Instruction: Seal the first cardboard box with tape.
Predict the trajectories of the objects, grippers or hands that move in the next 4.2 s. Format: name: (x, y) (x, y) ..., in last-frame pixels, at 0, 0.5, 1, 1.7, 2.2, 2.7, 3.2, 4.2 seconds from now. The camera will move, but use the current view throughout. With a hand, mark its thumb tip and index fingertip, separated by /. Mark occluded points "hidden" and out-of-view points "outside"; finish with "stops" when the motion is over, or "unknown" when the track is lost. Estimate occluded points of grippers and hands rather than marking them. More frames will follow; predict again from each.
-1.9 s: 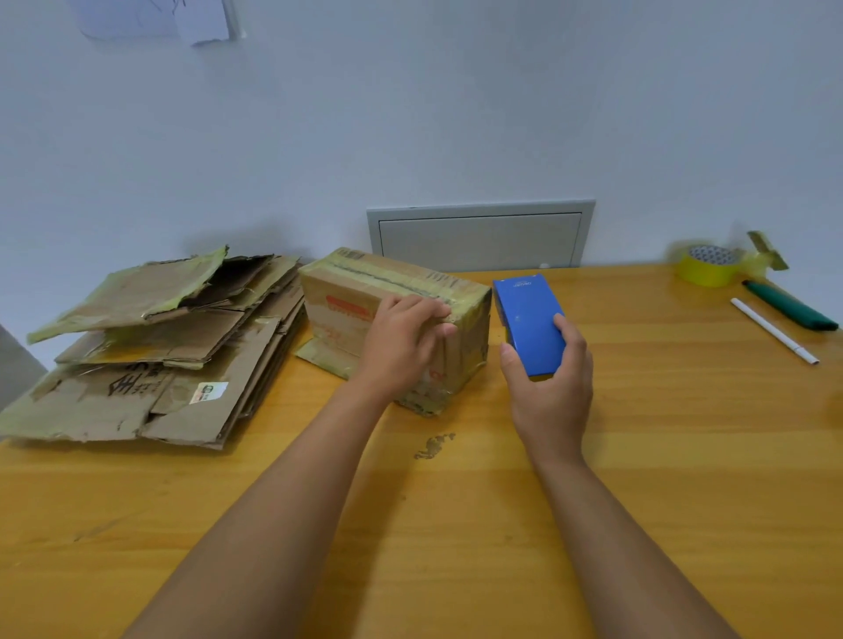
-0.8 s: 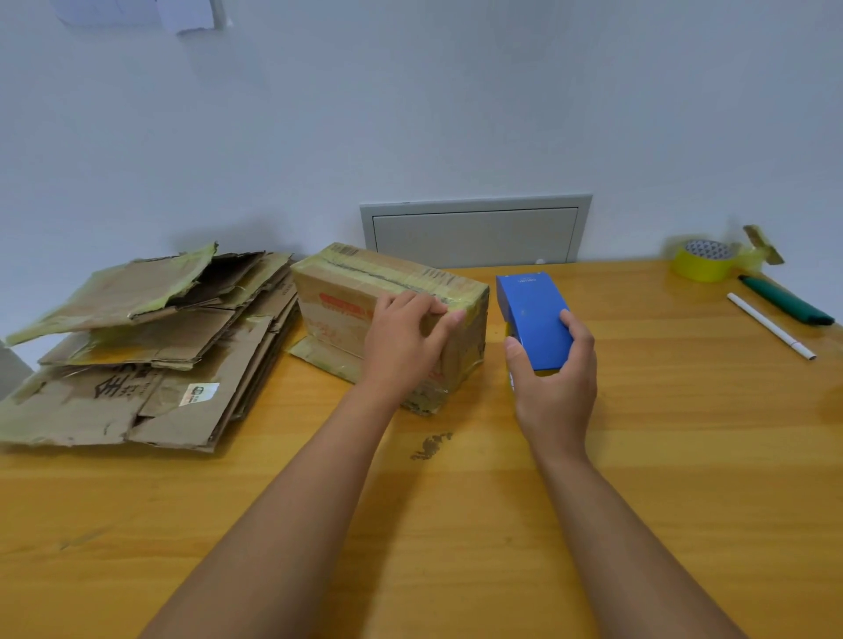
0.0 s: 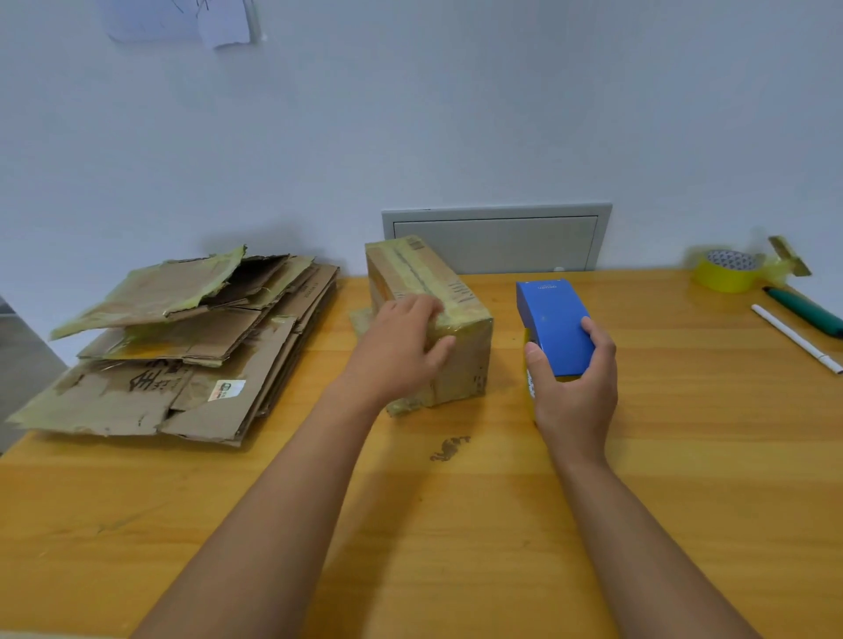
long cardboard box with red print: (427, 324) (437, 319) (437, 319) (432, 285) (381, 319) (398, 320) (491, 314) (650, 275)
blue tape dispenser with yellow roll: (555, 335) (553, 336) (554, 336) (556, 336) (555, 337) (554, 337) (659, 329) (773, 366)
left hand: (453, 333)/(442, 318) (465, 336)/(454, 317) (477, 361)/(459, 311) (401, 329)/(378, 321) (381, 374)/(327, 329) (389, 346)/(385, 321) (480, 340)/(476, 328) (666, 307)/(672, 265)
right hand: (532, 346)/(582, 321) (531, 347)/(582, 320) (532, 347)/(581, 320) (536, 345)/(584, 320) (534, 345)/(583, 320) (534, 345)/(583, 319) (636, 336)/(696, 312) (743, 389)/(809, 363)

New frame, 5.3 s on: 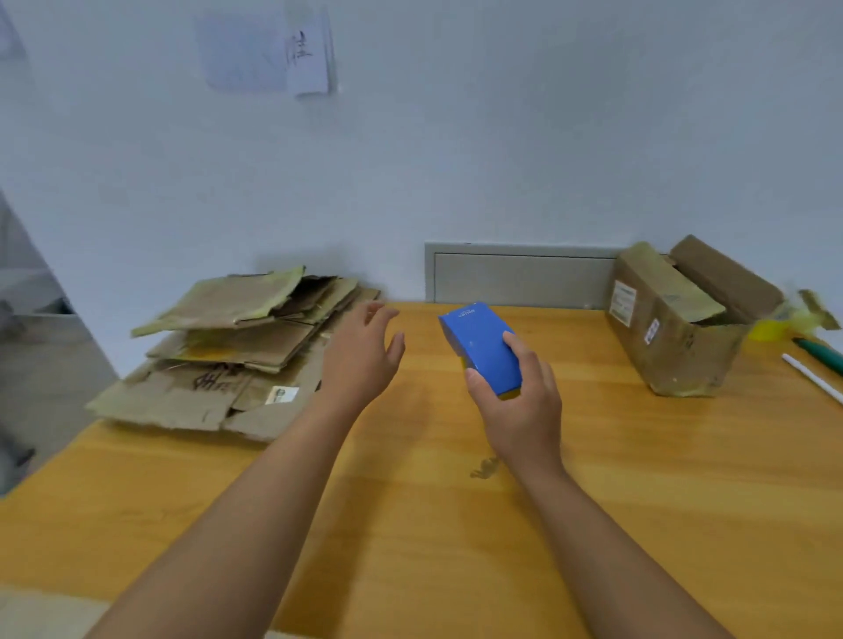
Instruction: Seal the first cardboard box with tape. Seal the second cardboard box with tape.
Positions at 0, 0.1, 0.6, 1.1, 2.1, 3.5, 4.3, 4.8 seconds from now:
blue tape dispenser with yellow roll: (482, 352) (461, 351) (455, 370) (460, 367) (599, 399) (571, 445) stops
small cardboard box with white shipping label: (232, 299) (232, 299) (229, 302) (313, 231) (446, 336) (420, 308) (451, 323) (437, 331)
left hand: (398, 334)/(392, 313) (365, 338)/(361, 315) (259, 337)/(266, 299) (295, 263)/(290, 244) (443, 301)/(427, 287) (392, 274)/(357, 244) (437, 314)/(411, 286) (398, 306)/(395, 299)
right hand: (469, 374)/(502, 334) (451, 368)/(481, 330) (453, 379)/(481, 344) (455, 378)/(484, 343) (571, 424)/(586, 388) (475, 247)/(493, 222) (492, 274)/(503, 266) (476, 312)/(487, 283)

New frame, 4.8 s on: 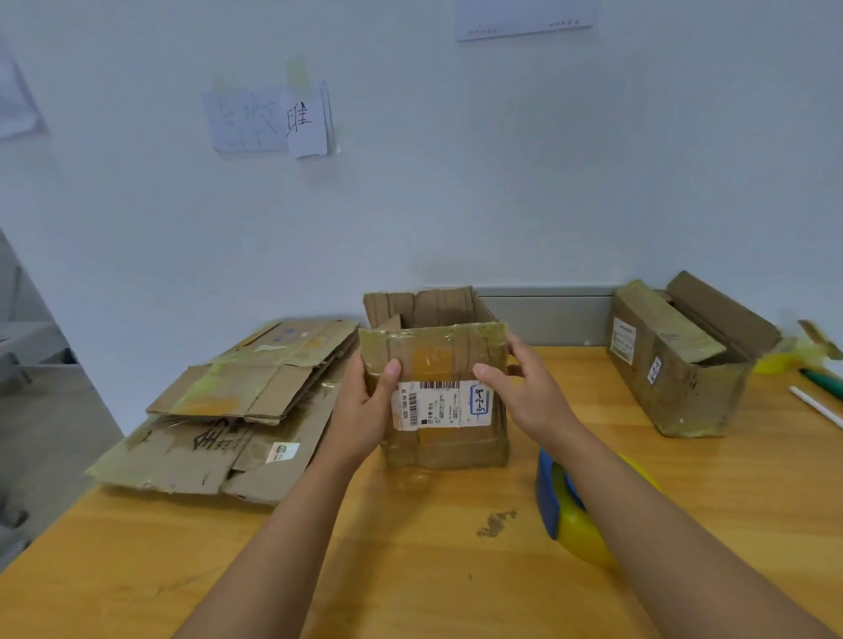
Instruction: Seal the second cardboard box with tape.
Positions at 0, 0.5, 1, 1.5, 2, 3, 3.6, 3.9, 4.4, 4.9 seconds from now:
left hand: (398, 361)/(395, 353) (389, 358)/(394, 355) (373, 350)/(400, 351) (383, 353)/(339, 324) (402, 349)/(385, 287) (440, 390)/(412, 338) (440, 396)/(422, 332) (443, 391)/(422, 328) (455, 400)/(438, 330) (455, 398)/(438, 330)
right hand: (476, 363)/(486, 332) (473, 357)/(472, 348) (481, 333)/(476, 346) (477, 347)/(502, 319) (475, 352)/(501, 321) (469, 349)/(465, 326) (448, 398)/(473, 330) (444, 390)/(468, 330) (455, 394)/(466, 328) (541, 444)/(565, 397)

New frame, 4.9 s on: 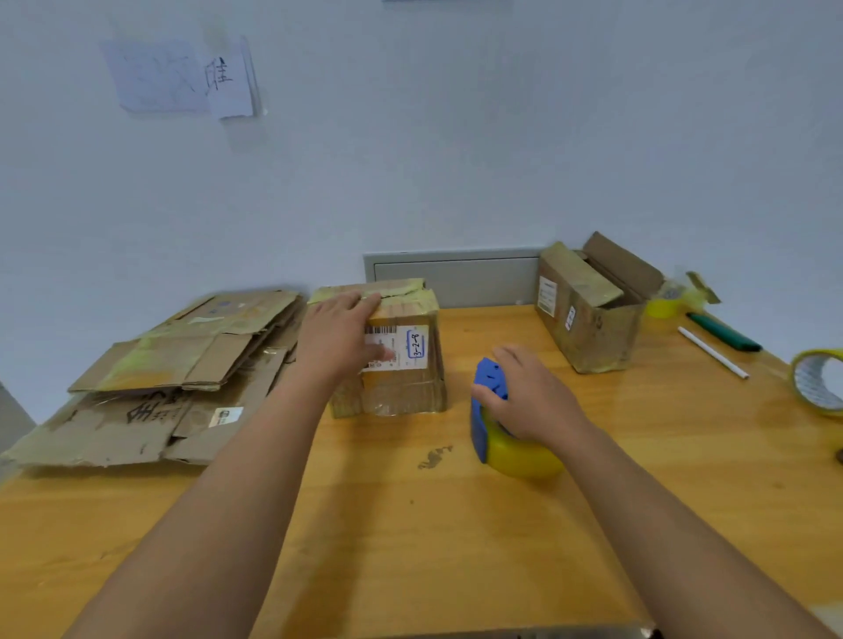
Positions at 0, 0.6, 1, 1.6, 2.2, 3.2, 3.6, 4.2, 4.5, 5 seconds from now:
blue tape dispenser with yellow roll: (515, 424) (522, 412) (491, 299) (380, 242) (401, 239) (372, 250) (375, 253) (369, 253) stops
left hand: (395, 350)/(376, 288) (395, 355)/(374, 290) (395, 354)/(377, 291) (388, 332)/(358, 292) (393, 330)/(362, 278) (290, 238)/(326, 261) (306, 238)/(327, 253) (310, 242)/(319, 256) (310, 239)/(315, 259) (305, 262)/(308, 267)
right hand: (471, 382)/(493, 342) (475, 424)/(502, 431) (469, 335)/(488, 335) (406, 218)/(401, 221) (391, 256)/(415, 211) (415, 229)/(396, 205) (419, 231)/(400, 206) (381, 240)/(390, 203) (382, 247)/(385, 204) (385, 246)/(387, 204)

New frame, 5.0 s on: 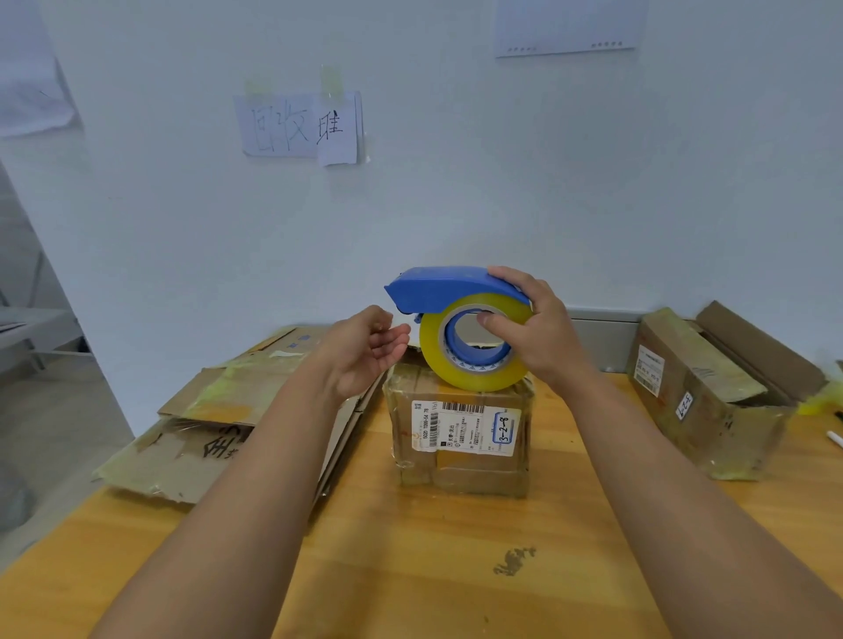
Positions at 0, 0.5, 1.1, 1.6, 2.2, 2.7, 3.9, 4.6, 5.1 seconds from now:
blue tape dispenser with yellow roll: (468, 327) (465, 328) (466, 322) (458, 308) (447, 324) (444, 319) (433, 328) stops
left hand: (393, 318)/(395, 324) (407, 328)/(406, 331) (394, 315)/(398, 308) (393, 315)/(405, 306) (380, 343)/(387, 336) (375, 343)/(383, 337) (397, 373)/(402, 373) (426, 374)/(396, 355) (436, 390)/(411, 366)
right hand: (481, 312)/(490, 267) (479, 315)/(487, 268) (481, 307)/(491, 260) (471, 297)/(475, 248) (466, 318)/(458, 268) (451, 279)/(446, 264) (431, 281)/(425, 269) (438, 278)/(433, 267) (434, 270)/(427, 270)

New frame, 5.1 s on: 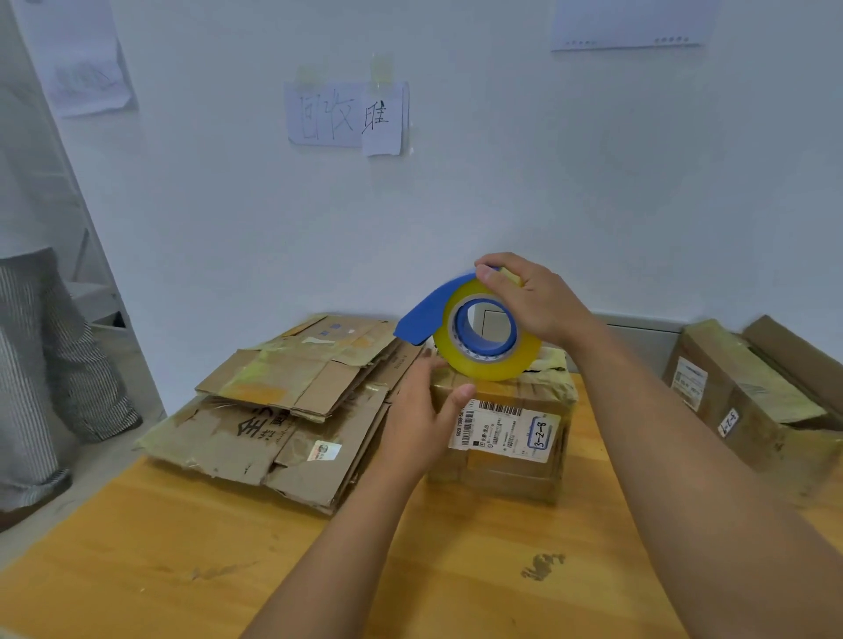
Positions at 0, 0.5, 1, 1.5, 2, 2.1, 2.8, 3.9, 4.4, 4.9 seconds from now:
blue tape dispenser with yellow roll: (476, 325) (510, 325) (520, 316) (539, 331) (586, 408) (592, 417) (601, 432) (679, 473) (668, 472) (636, 421)
small cardboard box with white shipping label: (499, 426) (505, 425) (507, 425) (459, 390) (459, 409) (461, 410) (465, 411) (467, 412) (462, 408) (496, 401)
left hand: (476, 386)/(450, 361) (475, 392)/(453, 367) (476, 385)/(458, 356) (460, 355)/(463, 328) (499, 389)/(509, 351) (503, 394)/(514, 352) (510, 378)/(521, 360) (546, 431)/(486, 389) (508, 397)/(477, 359) (510, 342)/(456, 317)
right hand: (481, 265)/(473, 265) (507, 268)/(499, 268) (519, 247)/(512, 251) (591, 286)/(579, 276) (630, 394)/(629, 370) (637, 406)/(637, 376) (633, 427)/(639, 390) (729, 473)/(713, 414) (720, 472)/(698, 409) (678, 401)/(670, 343)

